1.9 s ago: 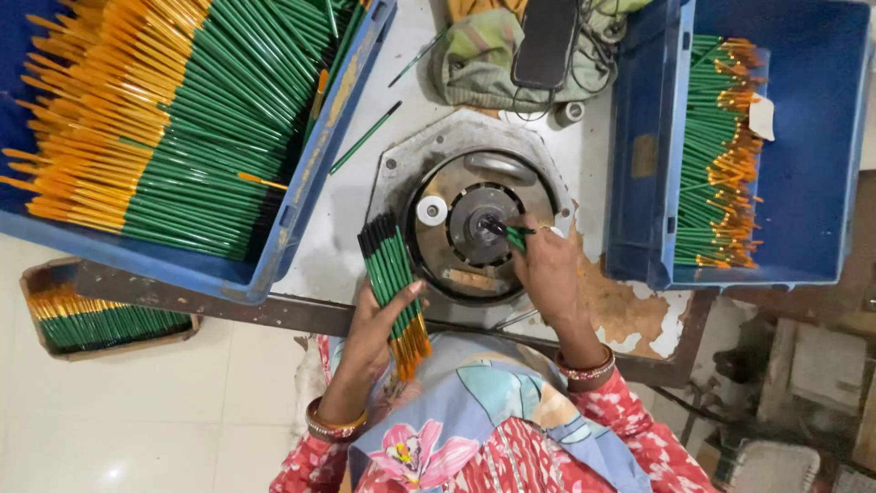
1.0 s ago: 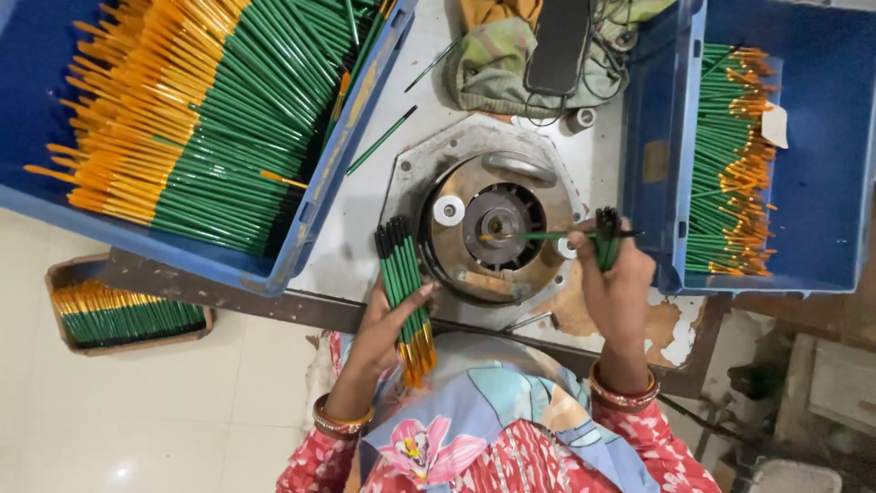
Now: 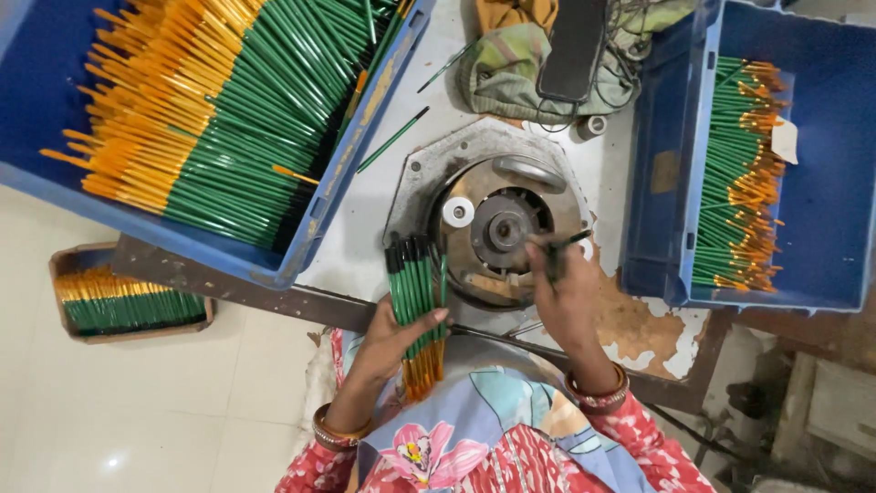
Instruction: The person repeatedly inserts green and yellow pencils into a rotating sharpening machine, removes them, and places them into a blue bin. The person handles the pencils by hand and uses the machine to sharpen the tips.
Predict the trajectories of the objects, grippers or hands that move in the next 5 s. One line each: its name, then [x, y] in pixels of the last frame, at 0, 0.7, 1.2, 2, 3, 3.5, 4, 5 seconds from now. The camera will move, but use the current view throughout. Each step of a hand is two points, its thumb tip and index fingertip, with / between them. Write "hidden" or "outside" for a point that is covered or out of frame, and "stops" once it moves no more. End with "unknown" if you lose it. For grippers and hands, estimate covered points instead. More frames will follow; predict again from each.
bunch of green and yellow brushes: [416, 312] [423, 297] [418, 304] [421, 292] [417, 308] [409, 290] [417, 306] [413, 295]
small bunch of green and yellow brushes: [556, 259] [535, 246] [527, 241] [527, 244] [592, 270] [534, 247] [544, 243] [533, 251]
left hand: [442, 315]/[441, 301] [444, 298]/[437, 276] [439, 306]/[438, 293] [439, 290]/[438, 277] [438, 304]/[428, 274] [429, 292]/[421, 271] [440, 305]/[438, 291] [430, 286]/[425, 267]
right hand: [530, 252]/[542, 234] [532, 252]/[534, 224] [524, 249]/[530, 228] [532, 253]/[530, 226] [554, 267]/[564, 261] [532, 261]/[535, 234] [526, 248]/[539, 230] [527, 257]/[533, 232]

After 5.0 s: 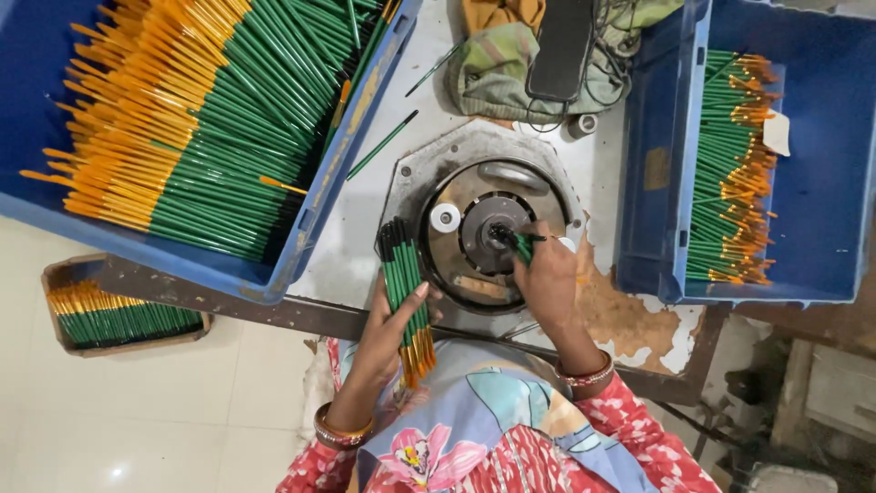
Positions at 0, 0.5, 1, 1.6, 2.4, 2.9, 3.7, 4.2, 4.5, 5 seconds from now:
bunch of green and yellow brushes: [407, 297] [421, 305] [415, 300] [406, 312] [409, 300] [399, 303] [418, 306] [402, 296] [413, 316] [420, 317]
small bunch of green and yellow brushes: [526, 248] [497, 297] [529, 248] [520, 240] [529, 248] [524, 248] [536, 253] [521, 247] [547, 269] [578, 268]
left hand: [423, 288]/[417, 268] [451, 328]/[443, 308] [433, 296]/[433, 286] [425, 306]/[424, 295] [430, 295]/[423, 279] [419, 298]/[419, 289] [437, 308]/[441, 297] [417, 288]/[414, 274] [439, 321]/[437, 300] [437, 317]/[442, 293]
right hand: [519, 254]/[525, 230] [484, 289]/[496, 278] [526, 254]/[530, 231] [511, 247]/[514, 223] [528, 260]/[539, 220] [519, 251]/[525, 228] [528, 259]/[535, 232] [515, 254]/[524, 230] [517, 255]/[530, 243] [553, 251]/[569, 238]

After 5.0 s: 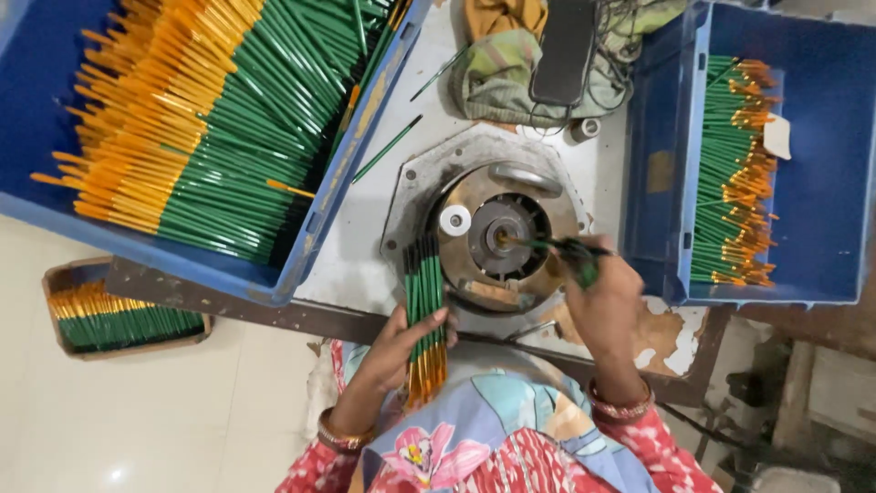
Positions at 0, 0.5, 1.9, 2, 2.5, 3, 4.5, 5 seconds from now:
bunch of green and yellow brushes: [424, 315] [410, 299] hidden hidden hidden hidden hidden hidden
small bunch of green and yellow brushes: [583, 264] [530, 242] hidden hidden hidden hidden hidden hidden
thick bunch of green and yellow brushes: hidden hidden hidden hidden [242, 111] [166, 119] [335, 281] [434, 313]
left hand: [442, 314]/[446, 291] [427, 291]/[421, 281] [276, 74]/[330, 8] [272, 56]/[313, 6] [267, 132]/[272, 113] [203, 114]/[199, 93] [347, 255]/[332, 212] [454, 309]/[444, 286]
right hand: [558, 247]/[574, 235] [525, 249]/[533, 223] [684, 209]/[693, 219] [688, 210]/[695, 223] [691, 223]/[698, 228] [691, 219]/[697, 228] [595, 240]/[602, 224] [473, 301]/[485, 283]

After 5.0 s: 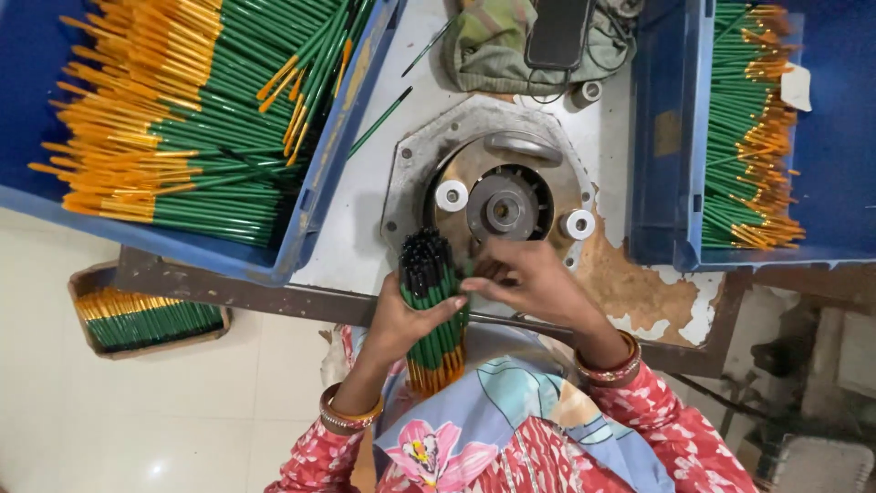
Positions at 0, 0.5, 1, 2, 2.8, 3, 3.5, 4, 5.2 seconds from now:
thick bunch of green and yellow brushes: [433, 304] [404, 323] [405, 316] [406, 300] [400, 313] [402, 312] [417, 314] [401, 329] [417, 309]
small bunch of green and yellow brushes: hidden [554, 226] [526, 219] [599, 251] [534, 229] [531, 229] [596, 261] [641, 273] [611, 258]
left hand: [453, 299]/[442, 276] [417, 297]/[410, 276] [417, 287]/[412, 275] [438, 291]/[427, 275] [416, 290]/[411, 279] [416, 289]/[412, 276] [439, 293]/[427, 276] [405, 291]/[401, 273] [442, 293]/[431, 266]
right hand: [469, 289]/[482, 271] [554, 234]/[559, 232] [515, 220]/[523, 215] [571, 247]/[575, 238] [526, 236]/[530, 214] [525, 238]/[532, 216] [575, 257]/[569, 249] [601, 240]/[599, 234] [552, 273]/[548, 262]

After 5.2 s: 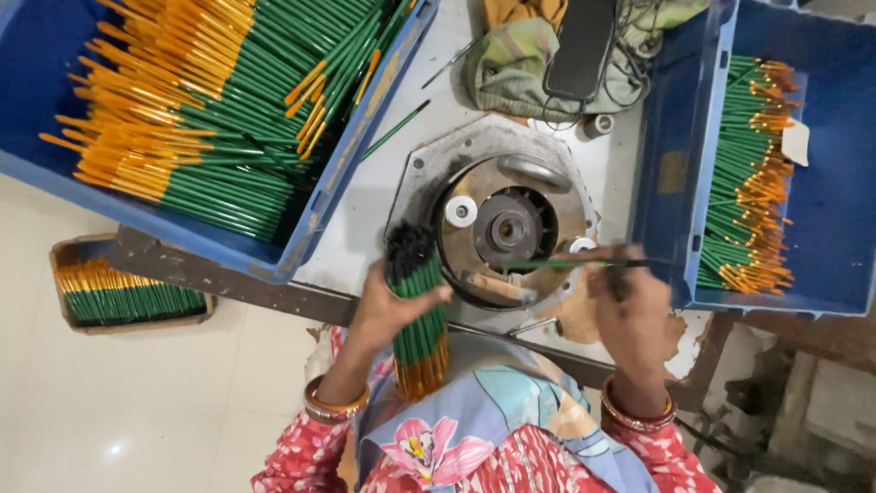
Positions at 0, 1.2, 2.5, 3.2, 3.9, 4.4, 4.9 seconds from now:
thick bunch of green and yellow brushes: [416, 308] [423, 298] [445, 295] [402, 312] [441, 291] [411, 313] [411, 318]
small bunch of green and yellow brushes: [617, 278] [522, 282] [497, 302] [535, 242] [500, 287] [535, 240] [541, 240]
left hand: [444, 294]/[435, 265] [453, 305]/[437, 272] [460, 312]/[452, 272] [414, 280]/[411, 274] [459, 311]/[450, 272] [424, 289]/[422, 277] [430, 300]/[426, 284]
right hand: [556, 286]/[554, 275] [504, 289]/[511, 273] [491, 311]/[488, 290] [530, 251]/[532, 222] [489, 306]/[493, 269] [538, 252]/[537, 222] [533, 242]/[543, 233]

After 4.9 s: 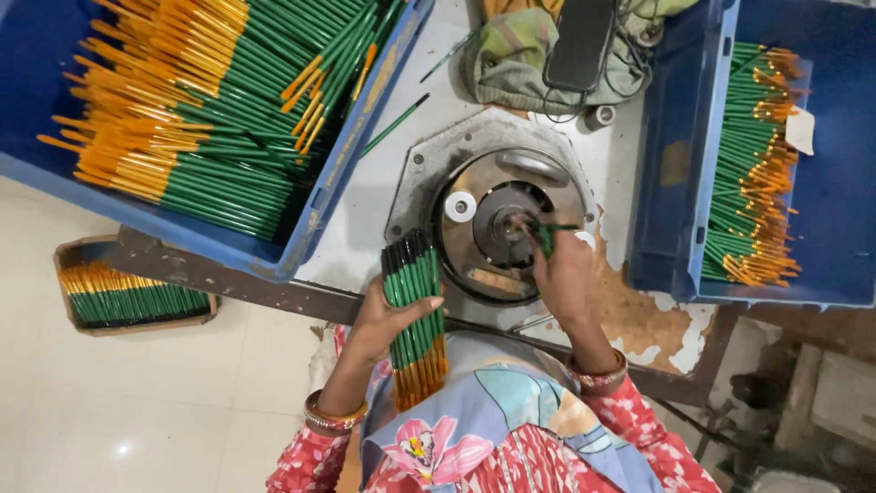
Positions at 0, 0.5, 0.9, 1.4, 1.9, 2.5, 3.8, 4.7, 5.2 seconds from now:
thick bunch of green and yellow brushes: [415, 318] [413, 313] [413, 311] [422, 319] [404, 307] [409, 307] [396, 312] [408, 311] [380, 268]
small bunch of green and yellow brushes: [543, 238] [627, 276] [539, 240] [572, 268] [627, 269] [539, 239] [533, 238] [632, 265] [531, 239]
left hand: [433, 300]/[428, 284] [430, 281]/[427, 263] [428, 282]/[423, 277] [449, 304]/[434, 272] [416, 279]/[408, 269] [422, 286]/[419, 271] [416, 291]/[408, 280] [420, 287]/[417, 271] [399, 245]/[388, 239]
right hand: [535, 240]/[545, 231] [591, 250]/[601, 241] [539, 249]/[539, 224] [544, 255]/[554, 248] [585, 248]/[604, 243] [531, 244]/[543, 222] [528, 247]/[538, 221] [597, 243]/[612, 247] [528, 250]/[539, 225]

